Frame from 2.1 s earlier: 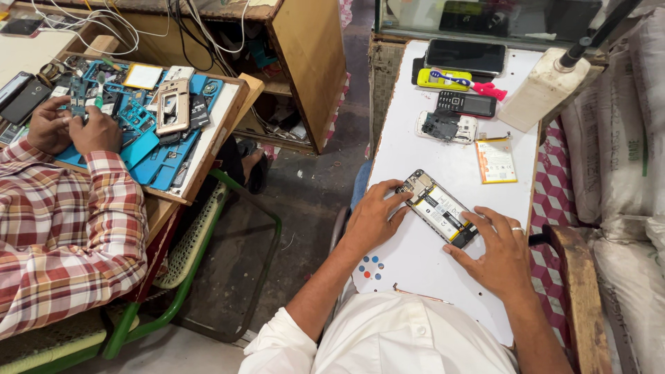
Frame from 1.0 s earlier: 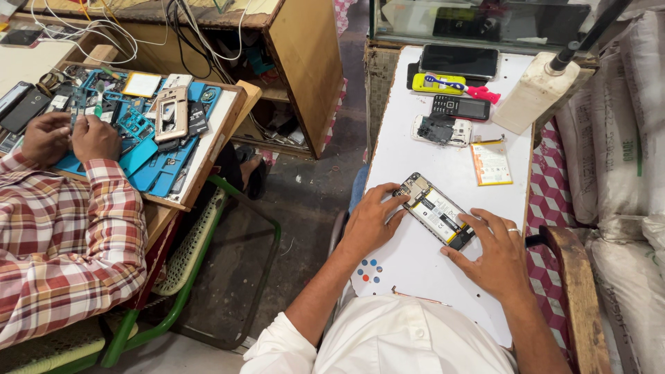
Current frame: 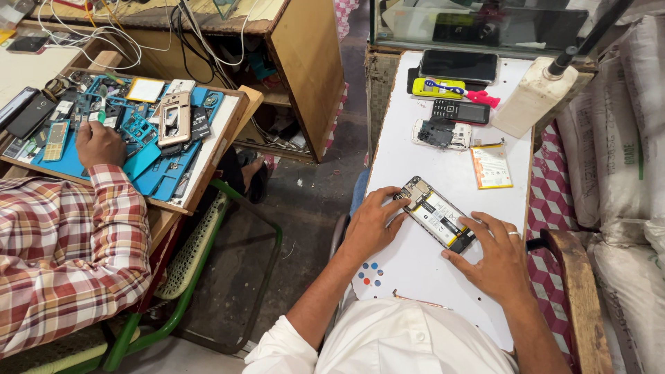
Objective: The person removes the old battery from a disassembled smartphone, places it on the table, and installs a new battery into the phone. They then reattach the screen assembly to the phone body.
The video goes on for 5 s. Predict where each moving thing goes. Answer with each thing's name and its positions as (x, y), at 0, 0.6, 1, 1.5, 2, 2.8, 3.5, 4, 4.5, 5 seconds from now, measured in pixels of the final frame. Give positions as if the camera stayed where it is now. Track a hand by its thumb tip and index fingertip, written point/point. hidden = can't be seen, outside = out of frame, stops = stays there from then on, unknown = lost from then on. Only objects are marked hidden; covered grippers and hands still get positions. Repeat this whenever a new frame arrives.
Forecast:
left hand: (405, 217)/(408, 202) (405, 217)/(407, 202) (405, 217)/(407, 202) (405, 216)/(408, 201) (404, 216)/(407, 200) (403, 216)/(405, 201) (403, 215)/(405, 200) (404, 219)/(405, 200) (408, 229)/(404, 201) (421, 235)/(411, 205)

